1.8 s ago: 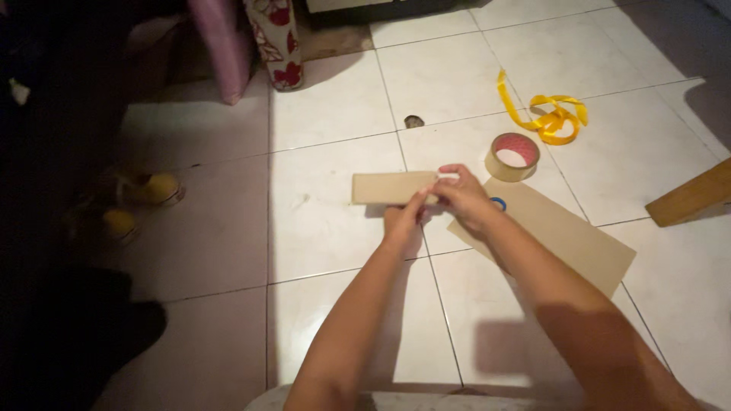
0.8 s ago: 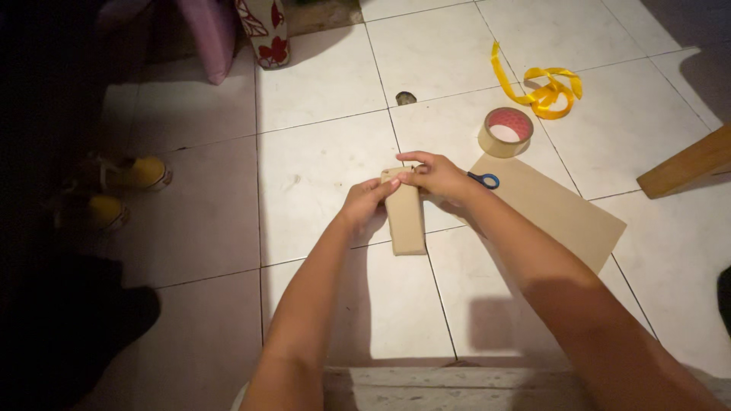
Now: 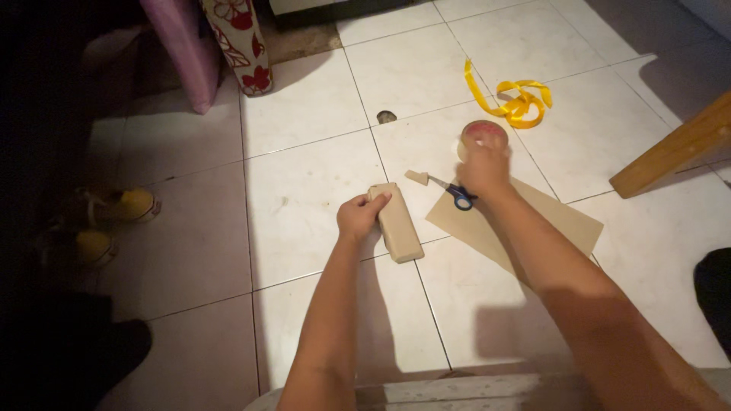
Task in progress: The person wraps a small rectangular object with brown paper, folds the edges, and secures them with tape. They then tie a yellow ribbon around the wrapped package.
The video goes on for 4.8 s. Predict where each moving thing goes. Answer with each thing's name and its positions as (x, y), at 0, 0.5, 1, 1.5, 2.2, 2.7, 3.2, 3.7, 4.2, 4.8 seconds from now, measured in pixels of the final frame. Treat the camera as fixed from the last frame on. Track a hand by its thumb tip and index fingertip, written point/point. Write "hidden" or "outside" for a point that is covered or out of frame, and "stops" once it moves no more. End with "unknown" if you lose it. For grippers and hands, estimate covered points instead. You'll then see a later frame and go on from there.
roll of packing tape: (483, 140) (404, 164) (402, 165) (405, 168) (410, 177) (443, 201) (444, 210) (440, 222) (445, 218) (447, 211)
left hand: (388, 197)/(381, 204) (363, 187)/(360, 190) (419, 187)/(394, 166) (405, 183)/(397, 163) (393, 179)/(390, 173) (442, 219)/(430, 188) (452, 231)/(430, 206) (431, 214)/(433, 206) (426, 209)/(428, 205) (429, 201)/(428, 197)
right hand: (461, 166)/(462, 140) (422, 185)/(416, 179) (416, 187)/(409, 182) (420, 188)/(413, 174) (422, 194)/(416, 179) (449, 184)/(447, 193) (448, 189)/(440, 196) (444, 190)/(435, 196) (442, 185)/(434, 192) (443, 179)/(434, 182)

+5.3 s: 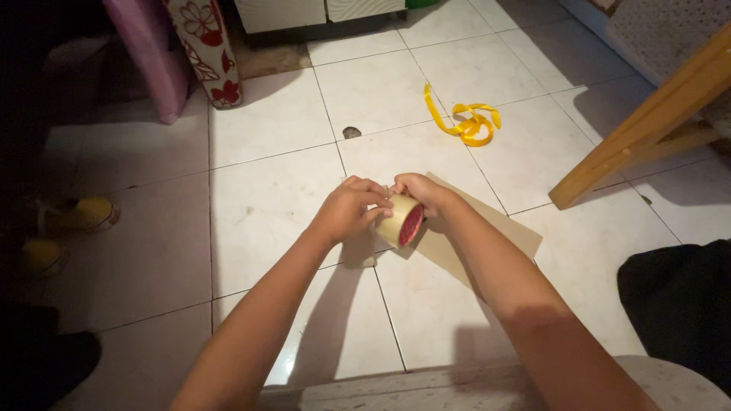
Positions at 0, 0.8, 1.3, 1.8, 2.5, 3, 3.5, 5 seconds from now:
brown paper-wrapped package: (359, 243) (359, 243) (359, 243) (359, 243) (359, 243) (359, 243) (359, 243) (350, 221)
roll of packing tape: (400, 220) (377, 222) (368, 219) (356, 225) (359, 220) (359, 218) (357, 222) (359, 211)
blue-handled scissors: (419, 216) (419, 216) (410, 201) (389, 173) (403, 191) (400, 189) (428, 194) (430, 198)
left hand: (387, 217)/(387, 207) (381, 210)/(366, 192) (373, 217)/(356, 192) (382, 214)/(362, 190) (387, 213)/(374, 183) (386, 210)/(372, 179) (384, 211)/(357, 150) (372, 222)/(336, 212)
right hand: (397, 189)/(391, 194) (396, 183)/(392, 188) (419, 214)/(432, 200) (405, 186)/(413, 167) (430, 206)/(417, 185) (421, 191)/(412, 186) (440, 207)/(443, 185) (372, 158)/(370, 154)

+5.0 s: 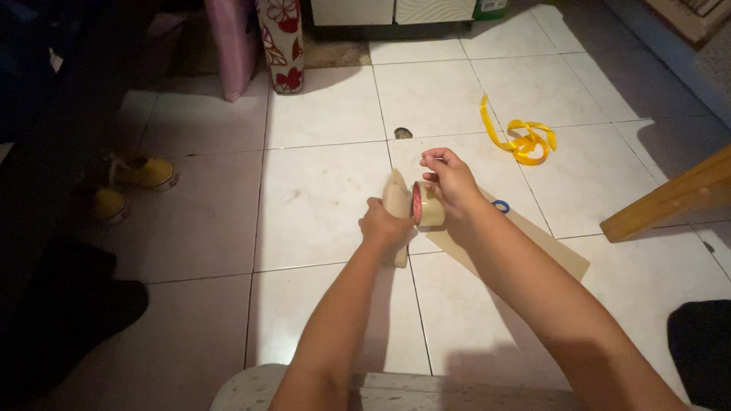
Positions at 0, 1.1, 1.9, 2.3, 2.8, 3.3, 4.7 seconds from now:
brown paper-wrapped package: (396, 217) (396, 229) (400, 249) (402, 259) (396, 252) (396, 250) (408, 247)
small strip of clear tape: (426, 156) (412, 142) (398, 170) (412, 176) (407, 171) (411, 213) (402, 208)
left hand: (416, 222)/(381, 207) (395, 194)/(387, 193) (388, 209)/(393, 206) (389, 219)/(389, 215) (394, 228)/(394, 220) (397, 236)/(390, 227) (402, 208)/(395, 222)
right hand: (427, 159)/(425, 155) (402, 189)/(419, 140) (407, 212)/(401, 169) (404, 242)/(417, 177) (399, 222)/(407, 172) (412, 203)/(407, 206) (406, 205)/(404, 204)

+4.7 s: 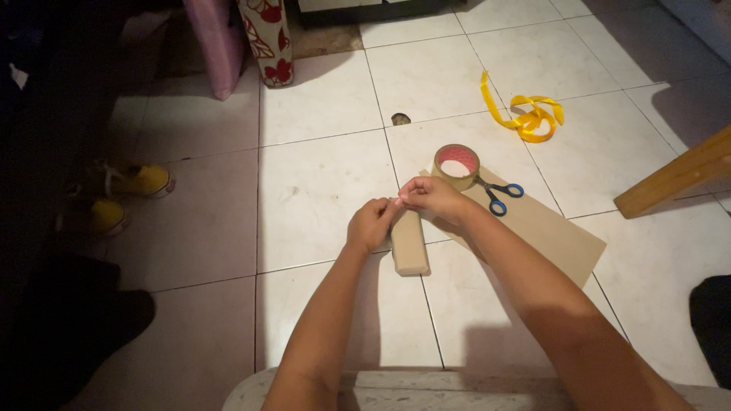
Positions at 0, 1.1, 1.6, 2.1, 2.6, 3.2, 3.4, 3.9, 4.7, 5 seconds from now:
left hand: (398, 201)/(393, 215) (401, 203)/(399, 203) (400, 213)/(390, 184) (403, 212)/(389, 188) (402, 214)/(403, 198) (403, 210)/(396, 203) (403, 211)/(402, 202) (404, 210)/(404, 204) (404, 218)/(398, 211) (404, 223)/(401, 212)
right hand: (403, 196)/(401, 195) (412, 197)/(406, 197) (409, 201)/(407, 196) (418, 192)/(415, 186) (410, 196)/(416, 163) (408, 194)/(420, 173) (409, 194)/(423, 176) (410, 194)/(417, 179) (411, 209)/(415, 179) (409, 207)/(418, 178)

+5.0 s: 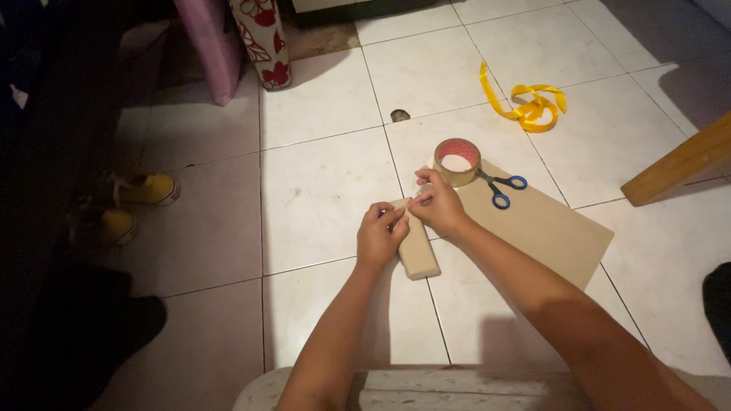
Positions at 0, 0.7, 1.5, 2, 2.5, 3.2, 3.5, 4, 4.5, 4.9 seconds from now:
left hand: (406, 221)/(402, 210) (407, 229)/(404, 215) (406, 226)/(404, 212) (409, 228)/(397, 213) (407, 227)/(401, 214) (408, 231)/(398, 216) (413, 231)/(400, 207) (409, 218)/(372, 191) (399, 197)/(391, 200) (398, 199)/(387, 204)
right hand: (410, 204)/(418, 175) (412, 184)/(408, 177) (400, 207)/(401, 204) (397, 210)/(397, 207) (403, 202)/(393, 174) (426, 190)/(425, 179) (402, 207)/(398, 202) (432, 193)/(428, 192) (408, 197)/(413, 198) (418, 195)/(413, 185)

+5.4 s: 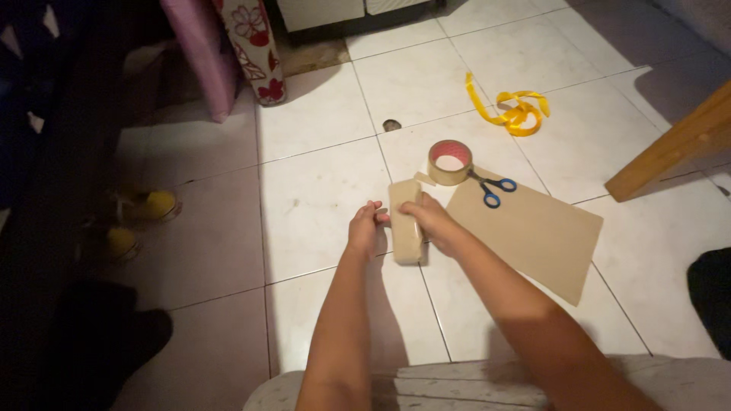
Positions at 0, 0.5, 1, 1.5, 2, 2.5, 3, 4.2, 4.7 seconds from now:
yellow ribbon: (515, 112) (515, 112) (515, 112) (515, 112) (515, 112) (511, 102) (491, 105) (444, 103) (466, 105)
left hand: (370, 203)/(382, 204) (366, 212)/(359, 207) (393, 209)/(376, 212) (383, 189)/(374, 211) stops
right hand: (402, 208)/(404, 200) (411, 202)/(425, 182) (442, 145)/(446, 132) (503, 130)/(507, 113) (497, 125)/(498, 116) (473, 126)/(472, 127) (483, 125)/(481, 123) (462, 59)/(453, 68) (462, 115)/(474, 92)

